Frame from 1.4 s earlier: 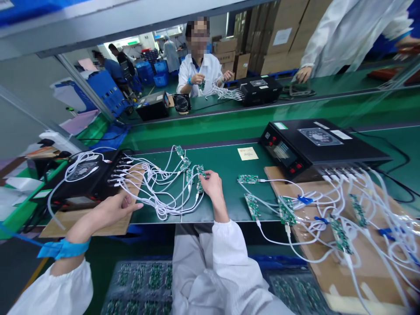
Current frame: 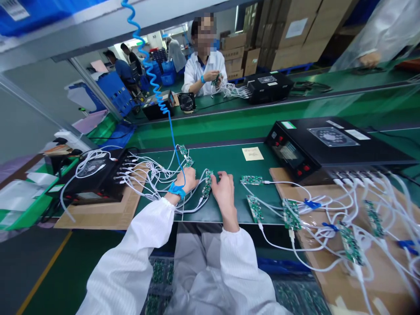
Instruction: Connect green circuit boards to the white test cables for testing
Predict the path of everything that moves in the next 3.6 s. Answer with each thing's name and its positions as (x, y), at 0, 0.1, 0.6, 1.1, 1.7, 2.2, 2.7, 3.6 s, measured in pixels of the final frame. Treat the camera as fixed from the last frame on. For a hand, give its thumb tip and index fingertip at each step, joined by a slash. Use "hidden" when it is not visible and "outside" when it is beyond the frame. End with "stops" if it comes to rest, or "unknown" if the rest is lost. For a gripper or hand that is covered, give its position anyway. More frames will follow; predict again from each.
left hand: (197, 180)/(193, 177) (194, 180)/(192, 177) (191, 178)/(190, 175) (191, 176)/(189, 171) (193, 178)/(191, 177) (195, 179)/(192, 178) (189, 162)/(187, 161) (187, 165)/(186, 162)
right hand: (213, 175)/(216, 173) (211, 169)/(213, 167) (205, 156)/(204, 157) (208, 159)/(206, 160) (208, 161)/(206, 162) (207, 162)/(206, 163) (206, 163)/(205, 164) (192, 160)/(192, 158)

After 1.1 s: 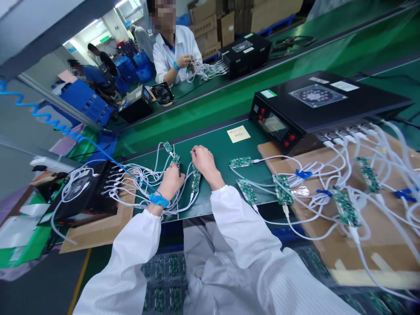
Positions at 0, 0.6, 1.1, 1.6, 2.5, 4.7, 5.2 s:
left hand: (179, 173)/(177, 169) (182, 175)/(181, 174) (184, 175)/(182, 175) (174, 160)/(173, 159) (172, 163)/(172, 160) (172, 148)/(168, 142) (174, 146)/(167, 143)
right hand: (193, 151)/(192, 153) (192, 154)/(192, 155) (192, 155)/(193, 156) (192, 156)/(191, 157) (178, 157)/(178, 154) (179, 158)/(180, 158) (179, 158)/(180, 158)

